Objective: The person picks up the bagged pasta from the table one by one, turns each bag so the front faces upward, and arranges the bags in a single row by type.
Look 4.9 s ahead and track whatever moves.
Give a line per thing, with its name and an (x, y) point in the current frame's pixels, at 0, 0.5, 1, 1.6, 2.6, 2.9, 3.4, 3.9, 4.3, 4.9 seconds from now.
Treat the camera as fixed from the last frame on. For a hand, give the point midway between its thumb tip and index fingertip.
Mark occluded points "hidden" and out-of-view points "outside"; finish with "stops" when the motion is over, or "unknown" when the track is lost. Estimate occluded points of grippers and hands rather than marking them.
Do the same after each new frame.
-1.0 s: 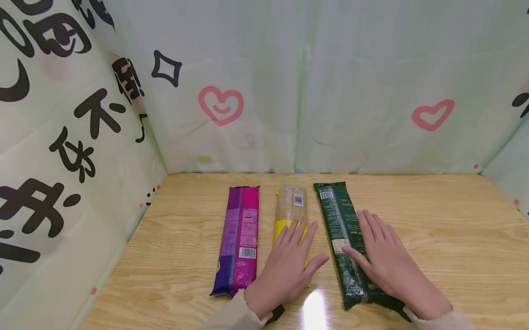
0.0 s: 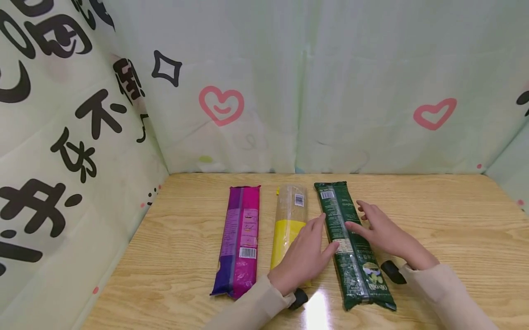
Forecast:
left hand: (337, 225) (337, 225) (339, 226) (342, 231) (345, 231) (346, 230) (352, 224) stops

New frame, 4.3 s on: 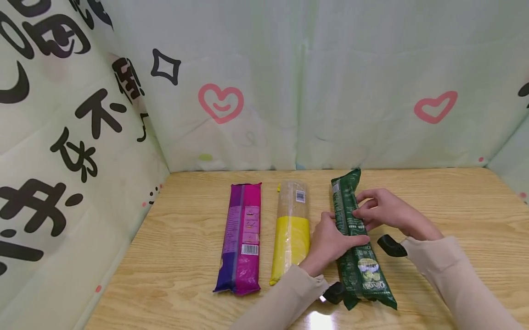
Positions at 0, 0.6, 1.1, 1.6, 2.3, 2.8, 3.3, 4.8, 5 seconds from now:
green pasta bag: (356, 235) (355, 233) (355, 232) (357, 229) (365, 225) (362, 224) (361, 222) (365, 225) (367, 226)
left hand: (356, 225) (354, 222) (354, 220) (356, 218) (360, 215) (364, 218) (358, 217) stops
right hand: (357, 207) (363, 197) (365, 195) (366, 194) (370, 190) (367, 187) (368, 188) (376, 191) (378, 190)

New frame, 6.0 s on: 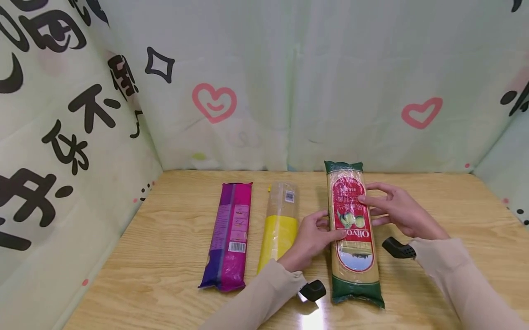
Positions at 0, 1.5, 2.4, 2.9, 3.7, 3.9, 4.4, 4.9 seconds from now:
left hand: (347, 221) (348, 225) (322, 215) (300, 207) (273, 212) (272, 216) (276, 221) (277, 222)
right hand: (366, 191) (364, 202) (344, 200) (326, 202) (306, 208) (304, 211) (301, 215) (297, 217)

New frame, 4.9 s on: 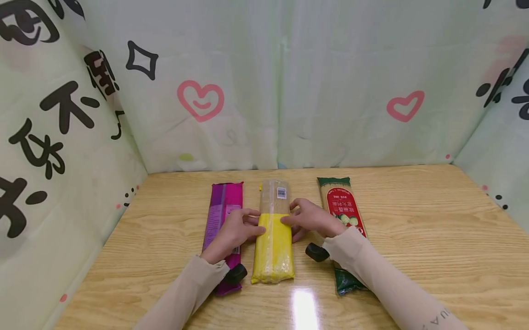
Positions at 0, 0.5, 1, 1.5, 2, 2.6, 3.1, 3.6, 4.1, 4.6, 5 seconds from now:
yellow and clear pasta bag: (274, 228) (276, 228) (277, 221) (277, 221) (275, 217) (277, 216) (276, 217) (275, 214) (280, 214) stops
left hand: (271, 220) (271, 219) (271, 212) (274, 211) (279, 209) (280, 208) (281, 211) (276, 209) (281, 210) (283, 208) (286, 209)
right hand: (291, 213) (292, 211) (293, 203) (294, 200) (288, 197) (288, 197) (287, 201) (295, 191) (291, 188) stops

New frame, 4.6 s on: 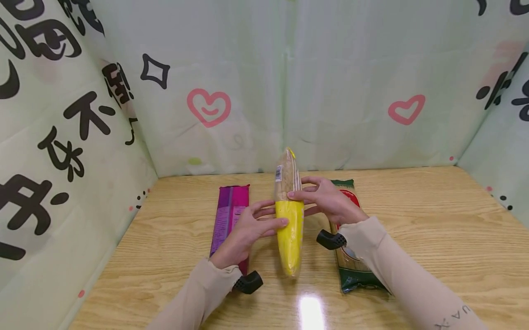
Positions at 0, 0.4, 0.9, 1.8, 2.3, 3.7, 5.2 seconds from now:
yellow and clear pasta bag: (289, 213) (287, 213) (287, 214) (284, 210) (287, 212) (294, 211) (293, 228)
left hand: (288, 209) (290, 209) (292, 212) (281, 208) (283, 206) (288, 216) (284, 228)
right hand: (298, 188) (298, 188) (297, 189) (303, 185) (301, 184) (307, 185) (310, 198)

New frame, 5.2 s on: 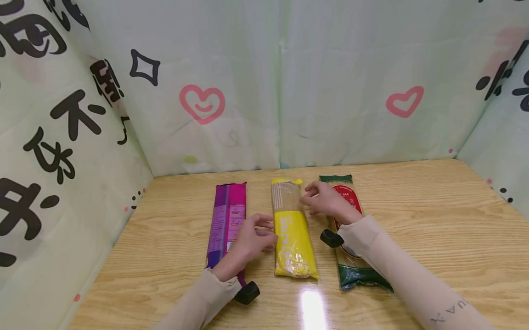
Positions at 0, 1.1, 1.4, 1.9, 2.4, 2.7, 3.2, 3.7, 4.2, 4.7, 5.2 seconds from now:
pink and purple pasta bag: (227, 233) (227, 233) (227, 233) (226, 234) (226, 234) (226, 233) (226, 223) (229, 219) (228, 216) stops
left hand: (282, 226) (227, 221) (222, 225) (221, 228) (225, 227) (225, 227) (222, 216) (233, 212) (236, 214) stops
right hand: (308, 195) (260, 205) (253, 210) (250, 217) (248, 221) (246, 222) (245, 210) (247, 205) (242, 205) (241, 203) (249, 190)

